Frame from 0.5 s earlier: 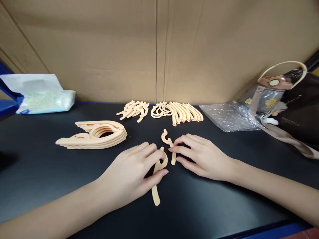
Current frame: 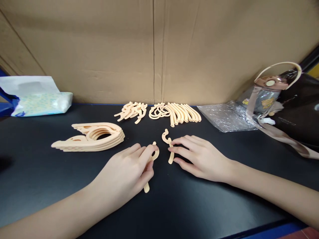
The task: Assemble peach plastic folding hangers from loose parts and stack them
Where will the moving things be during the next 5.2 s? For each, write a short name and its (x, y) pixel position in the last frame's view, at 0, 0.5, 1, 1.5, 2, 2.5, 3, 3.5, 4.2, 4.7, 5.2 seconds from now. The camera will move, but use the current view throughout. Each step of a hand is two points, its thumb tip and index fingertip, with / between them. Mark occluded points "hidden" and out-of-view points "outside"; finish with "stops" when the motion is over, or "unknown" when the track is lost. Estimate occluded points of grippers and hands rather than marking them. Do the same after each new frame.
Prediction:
peach notched hanger end piece: (169, 143) (159, 153) (161, 149) (159, 152) stops
peach hanger hook: hidden hidden hidden hidden (162, 107) (160, 108) (158, 103) (163, 141) (164, 156) stops
left hand: (146, 160)/(156, 154) (150, 157)/(157, 150) (158, 165)/(167, 155) (160, 168)/(166, 155) (160, 169)/(166, 156) (161, 171)/(167, 156) (161, 170)/(167, 156) (160, 166)/(165, 139) (158, 166)/(164, 145) stops
right hand: (176, 159)/(170, 151) (177, 168)/(165, 164) (171, 129)/(169, 128) (159, 110)/(160, 113) (162, 105)/(163, 108) (162, 109)/(162, 113) (161, 99)/(162, 104) (170, 142)/(173, 147) (184, 106)/(183, 104) (180, 110)/(181, 106) (182, 108)/(183, 105)

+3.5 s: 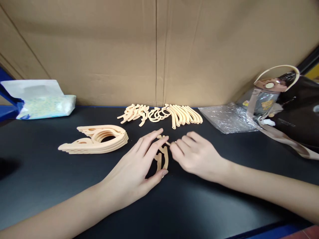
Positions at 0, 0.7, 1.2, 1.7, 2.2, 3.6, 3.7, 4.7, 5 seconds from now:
peach notched hanger end piece: (165, 153) (165, 153) (165, 153) (165, 153) (165, 153) (165, 153) (165, 153) (187, 157) (202, 158)
peach notched hanger end piece: (159, 159) (159, 159) (159, 159) (159, 159) (159, 159) (159, 159) (159, 159) (157, 175) (164, 160)
peach hanger hook: (167, 143) (169, 157) stops
peach curved hanger arm: hidden hidden hidden hidden (197, 117) (165, 151) (166, 150) (170, 150) (170, 150)
peach curved hanger arm: hidden hidden hidden hidden (201, 118) (168, 144) stops
left hand: (164, 168)/(169, 141) (163, 167)/(168, 146) (164, 168)/(168, 147) (164, 168)/(168, 146) (163, 167)/(168, 147) (158, 157)/(164, 151) (159, 156)/(162, 150) (166, 172)/(170, 166) (165, 172)/(171, 171)
right hand: (174, 143)/(176, 149) (186, 108)/(185, 106) (182, 111)/(182, 107) (183, 110)/(184, 106) (195, 115)/(196, 113) (180, 162)/(174, 158) (181, 166)/(175, 162) (192, 136)/(188, 140) (188, 138)/(189, 136)

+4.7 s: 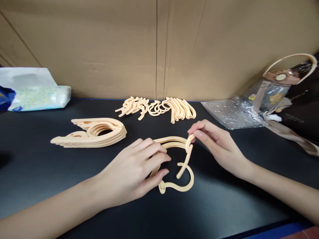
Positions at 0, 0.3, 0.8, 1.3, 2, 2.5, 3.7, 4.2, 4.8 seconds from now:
peach notched hanger end piece: (188, 153) (205, 154) (203, 163) (189, 177) (196, 181) stops
peach notched hanger end piece: (156, 171) (164, 156) (161, 159) (161, 159) (168, 172) (167, 185) stops
peach hanger hook: (184, 186) (184, 186) (182, 195) (181, 165) (202, 131) (200, 135) (200, 132) (197, 134) (194, 142)
peach curved hanger arm: (170, 145) (170, 145) (170, 145) (170, 145) (170, 145) (169, 148) (168, 155) (169, 160) (173, 172)
left hand: (166, 168)/(170, 162) (165, 168)/(171, 168) (166, 188)/(161, 199) (163, 169)/(163, 172) (169, 188)/(176, 185) (160, 154)/(160, 152) (164, 162)/(162, 162) (167, 166)/(171, 161) (170, 174)/(170, 171)
right hand: (195, 131)/(190, 135) (190, 133)/(191, 131) (184, 147)/(183, 148) (180, 183)/(175, 171) (201, 116)/(198, 127) (198, 119)/(200, 132) (185, 144)/(187, 122) (186, 148)/(181, 123) (188, 159)/(175, 128)

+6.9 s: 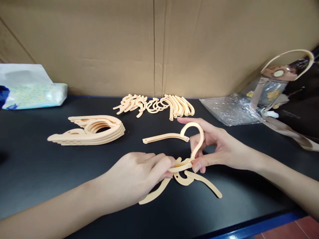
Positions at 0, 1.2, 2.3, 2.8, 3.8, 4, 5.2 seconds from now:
peach hanger hook: (199, 141) (174, 127) (168, 117) (166, 119) (168, 123) (169, 124) (176, 136)
peach curved hanger arm: (169, 169) (142, 146) (137, 143) (135, 145) (135, 147) (136, 147) (139, 151)
peach curved hanger arm: (165, 136) (165, 136) (215, 146) (211, 145) (198, 150) (200, 150) (189, 146)
left hand: (170, 173)/(168, 172) (157, 149)/(162, 144) (154, 142)/(155, 135) (151, 143)/(152, 139) (155, 144)/(156, 141) (155, 146)/(157, 142) (161, 151)/(160, 155)
right hand: (191, 170)/(173, 120) (184, 142)/(179, 125) (193, 121)/(190, 127) (192, 123)/(187, 128) (183, 148)/(176, 135) (184, 151)/(177, 143) (179, 156)/(172, 154)

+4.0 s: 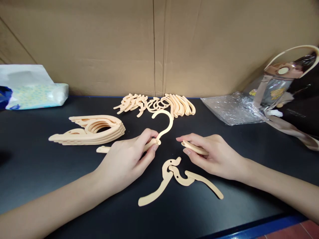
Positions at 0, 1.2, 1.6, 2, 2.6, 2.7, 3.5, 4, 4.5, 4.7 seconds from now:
peach hanger hook: (169, 123) (176, 136) (179, 136) (182, 137) (183, 134) (183, 131) (176, 124) (174, 119) (170, 121) (168, 123)
peach curved hanger arm: (136, 147) (138, 151) (140, 152) (141, 152) (140, 150) (141, 150) (141, 149) (163, 155) (162, 157) (161, 154)
peach curved hanger arm: (200, 151) (190, 146) (190, 147) (191, 147) (191, 148) (192, 146) (190, 149) (196, 138) (194, 134) (192, 133)
left hand: (155, 146)/(157, 142) (161, 151)/(160, 154) (161, 155)/(161, 156) (162, 156)/(164, 157) (164, 153)/(167, 156) (163, 152)/(169, 151) (161, 152)/(170, 142) (162, 156)/(168, 150) (162, 159)/(165, 155) (157, 155)/(163, 154)
right hand: (185, 151)/(177, 143) (179, 157)/(172, 154) (179, 157)/(173, 156) (179, 157)/(176, 157) (178, 156)/(178, 157) (178, 155)/(179, 155) (180, 151)/(180, 151) (184, 137)/(192, 141) (182, 135)/(187, 137) (182, 135)/(183, 136)

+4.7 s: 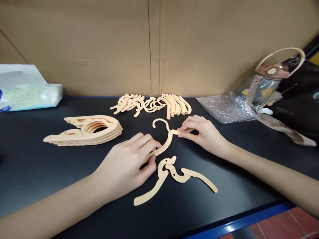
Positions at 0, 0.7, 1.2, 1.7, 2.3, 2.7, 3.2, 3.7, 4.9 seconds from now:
peach notched hanger end piece: (160, 180) (160, 180) (159, 169) (164, 164) (141, 145) (138, 146) (133, 155) (130, 157) (116, 156)
peach hanger hook: (164, 122) (164, 129) (164, 129) (164, 129) (166, 129) (168, 129) (166, 129) (164, 132) (164, 133)
peach curved hanger arm: (158, 152) (159, 151) (158, 152) (158, 152) (165, 145) (165, 146) (162, 153) (160, 155) (160, 161)
peach curved hanger arm: (187, 131) (190, 129) (192, 130) (192, 130) (193, 126) (192, 125) (188, 125) (186, 126) (185, 125)
left hand: (153, 154)/(160, 152) (149, 148)/(163, 146) (160, 156)/(166, 146) (165, 164)/(162, 160) (150, 142)/(141, 151) (148, 147)/(135, 152) (145, 158)/(130, 161) (141, 161)/(128, 166) (133, 165)/(132, 173)
right hand: (178, 134)/(179, 134) (177, 162)/(174, 158) (176, 155)/(174, 157) (174, 151)/(179, 166) (179, 147)/(176, 145) (183, 145)/(182, 145) (182, 150)/(179, 148) (180, 152)/(179, 150) (182, 155)/(179, 152)

